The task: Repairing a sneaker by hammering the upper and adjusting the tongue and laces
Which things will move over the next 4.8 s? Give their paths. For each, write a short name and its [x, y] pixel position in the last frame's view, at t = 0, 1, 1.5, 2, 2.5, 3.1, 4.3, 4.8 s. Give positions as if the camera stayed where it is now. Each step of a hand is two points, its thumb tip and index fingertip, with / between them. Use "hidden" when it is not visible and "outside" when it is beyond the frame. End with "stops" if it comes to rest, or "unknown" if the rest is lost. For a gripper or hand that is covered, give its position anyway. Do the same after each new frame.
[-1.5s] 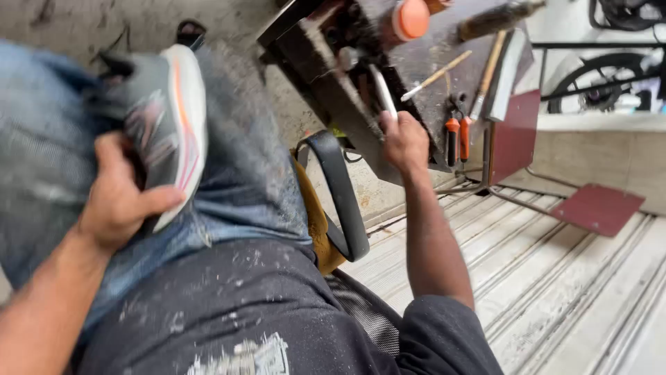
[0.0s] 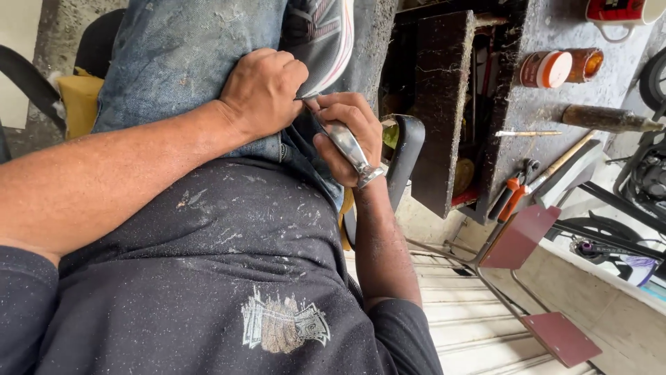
gray sneaker with white sole: [317, 40] [319, 40] [321, 42] [348, 45] [351, 45] [352, 43] [349, 42] [347, 35]
steel cobbler's hammer: [349, 148] [336, 151] [336, 141] [396, 143] [385, 150] [378, 155] [357, 153] [401, 145]
left hand: [302, 99]/[290, 88] [284, 80]/[285, 88] [292, 83]/[288, 87] [333, 117]/[317, 92] [350, 114]/[325, 98] [361, 110]/[326, 99] [345, 94]/[327, 98] [340, 112]/[322, 96]
right hand: [316, 135]/[321, 117] [308, 141]/[312, 122] [308, 127]/[312, 113] [375, 143]/[377, 122] [363, 140]/[369, 123] [358, 142]/[363, 126] [338, 137]/[347, 120] [377, 141]/[383, 122]

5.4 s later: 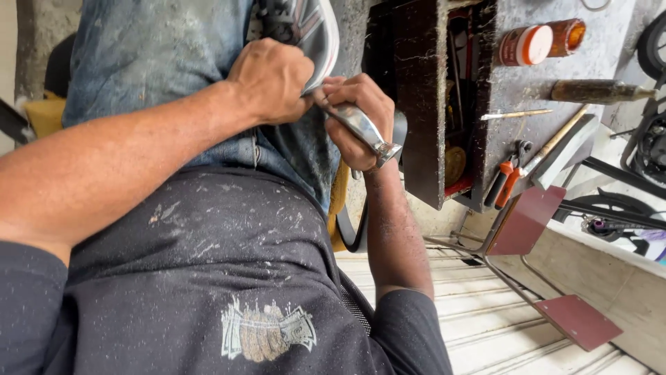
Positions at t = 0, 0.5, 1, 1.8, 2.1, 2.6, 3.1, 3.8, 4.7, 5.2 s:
gray sneaker with white sole: [306, 29] [299, 30] [296, 31] [269, 93] [266, 95] [263, 89] [269, 87] [267, 82] [263, 108] [277, 90]
steel cobbler's hammer: [358, 124] [362, 112] [365, 95] [313, 200] [322, 190] [341, 164] [349, 137] [355, 104] [355, 97] [367, 114]
left hand: [312, 95]/[292, 84] [300, 83]/[282, 93] [294, 95]/[277, 89] [270, 161]/[246, 154] [275, 154]/[241, 159] [277, 156]/[239, 164] [264, 162]/[236, 164] [265, 164]/[232, 164] [288, 47]/[273, 20] [288, 65]/[307, 25]
right hand: [331, 117]/[329, 102] [336, 111]/[330, 95] [341, 104]/[334, 81] [290, 193]/[286, 175] [296, 187]/[294, 169] [316, 166]/[312, 151] [324, 141]/[315, 127] [330, 118]/[318, 97] [330, 101]/[325, 80] [337, 110]/[339, 92]

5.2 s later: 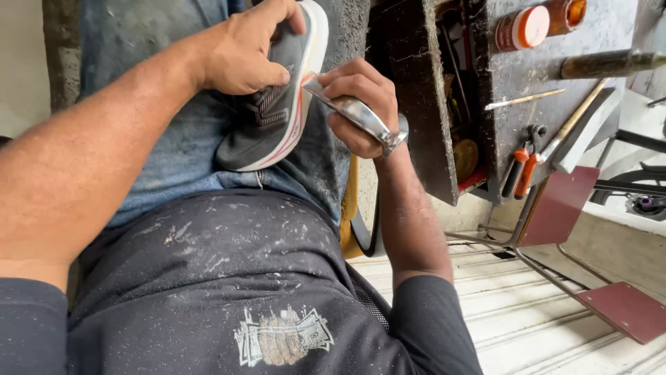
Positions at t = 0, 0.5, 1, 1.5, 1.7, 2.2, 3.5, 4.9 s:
gray sneaker with white sole: [273, 102] [266, 101] [265, 98] [272, 94] [291, 98] [268, 56] [263, 47] [264, 93]
steel cobbler's hammer: [358, 115] [359, 85] [362, 47] [390, 52] [429, 136] [400, 133] [419, 66] [340, 131]
left hand: [280, 76]/[295, 36] [272, 70]/[283, 29] [274, 65]/[281, 24] [271, 64]/[288, 20] [301, 82]/[363, 59] [342, 78]/[352, 21] [335, 91]/[343, 46] [287, 134]/[275, 99]
right hand: [329, 114]/[328, 96] [331, 88]/[326, 71] [337, 61]/[320, 36] [358, 58]/[348, 33] [397, 137]/[404, 113] [373, 121]/[375, 107] [391, 77]/[379, 56] [317, 139]/[305, 120]

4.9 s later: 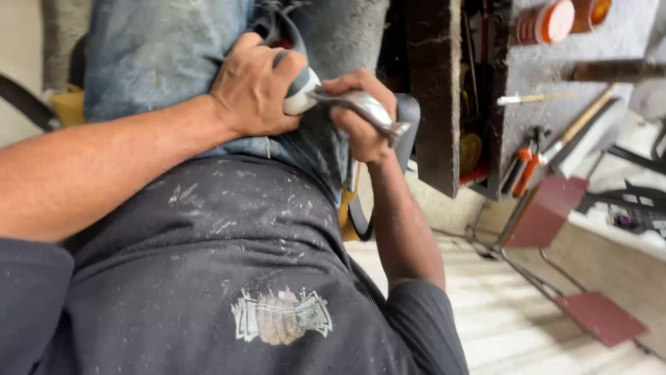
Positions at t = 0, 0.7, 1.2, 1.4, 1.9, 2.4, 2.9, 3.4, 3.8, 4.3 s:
gray sneaker with white sole: [286, 57] [271, 52] [273, 57] [276, 54] [294, 55] [285, 67] [277, 64] [275, 65] [269, 67] [268, 72]
steel cobbler's hammer: [362, 106] [332, 145] [317, 152] [315, 145] [359, 128] [325, 137] [329, 104] [332, 99] [332, 100] [354, 75]
left hand: [304, 104]/[297, 66] [289, 128]/[273, 86] [278, 121]/[271, 87] [276, 120]/[272, 83] [265, 147]/[269, 90] [269, 148]/[267, 68] [262, 147]/[255, 62] [259, 149]/[255, 60] [258, 151]/[253, 63] [256, 152]/[253, 69]
right hand: [337, 112]/[328, 90] [306, 143]/[305, 128] [289, 145]/[282, 124] [292, 139]/[285, 125] [335, 135]/[329, 115] [297, 139]/[289, 124] [300, 110]/[288, 91] [306, 108]/[293, 84] [303, 100]/[295, 80] [326, 80]/[315, 58]

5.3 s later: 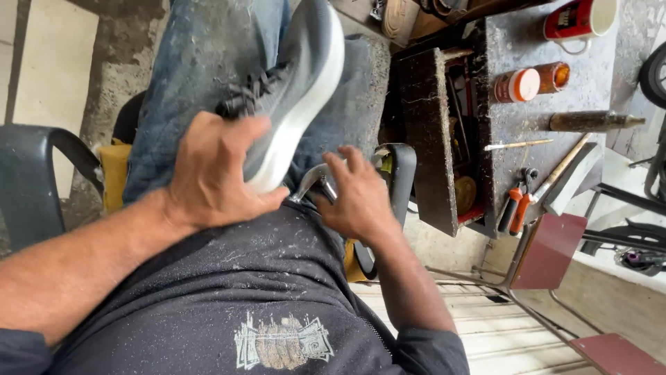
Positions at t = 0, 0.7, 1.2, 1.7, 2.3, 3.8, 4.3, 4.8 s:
gray sneaker with white sole: [289, 94] [313, 237] [326, 255] [315, 210] [287, 148] [276, 170] [280, 167] [284, 166]
steel cobbler's hammer: [312, 181] hidden hidden [373, 225] [357, 177] [371, 193] [404, 174] [416, 157]
left hand: [285, 179]/[262, 128] [350, 182]/[360, 144] [364, 201]/[369, 172] [335, 125]/[341, 102] [360, 134]/[347, 96] [321, 188]/[345, 129] [322, 188]/[349, 128] [322, 189]/[346, 134]
right hand: [311, 200]/[324, 152] [338, 185]/[338, 148] [346, 203]/[359, 164] [383, 186]/[347, 128] [354, 197]/[364, 190] [348, 183]/[351, 171] [377, 172]/[376, 154] [393, 159]/[390, 143]

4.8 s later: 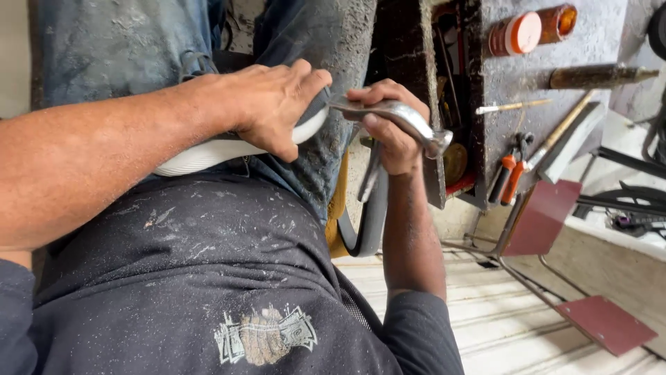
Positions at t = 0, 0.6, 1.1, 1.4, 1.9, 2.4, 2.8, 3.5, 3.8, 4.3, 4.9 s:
gray sneaker with white sole: [241, 135] [243, 141] [224, 86] [264, 159] [221, 226] [235, 241] [261, 225] [275, 243] [279, 250] [282, 245] [289, 216]
steel cobbler's hammer: [395, 117] [398, 102] [282, 158] [328, 259] hidden hidden hidden hidden hidden hidden hidden
left hand: [289, 161]/[314, 94] [289, 162]/[320, 101] [290, 84]/outside [326, 132]/outside [222, 143]/[222, 105] [250, 155]/[262, 112] [266, 182]/[258, 54] [323, 121]/[310, 98] [355, 139]/[327, 128] [361, 131]/[308, 124] [348, 102]/[311, 96]
right hand: [367, 120]/[364, 101] [372, 105]/[368, 88] [297, 169]/[295, 132] [291, 147]/[341, 71] [239, 162]/[266, 99] [262, 166]/[283, 107] [328, 140]/[352, 96] [367, 138]/[450, 135] [374, 149]/[436, 154] [369, 141]/[408, 161] [371, 120]/[440, 120]

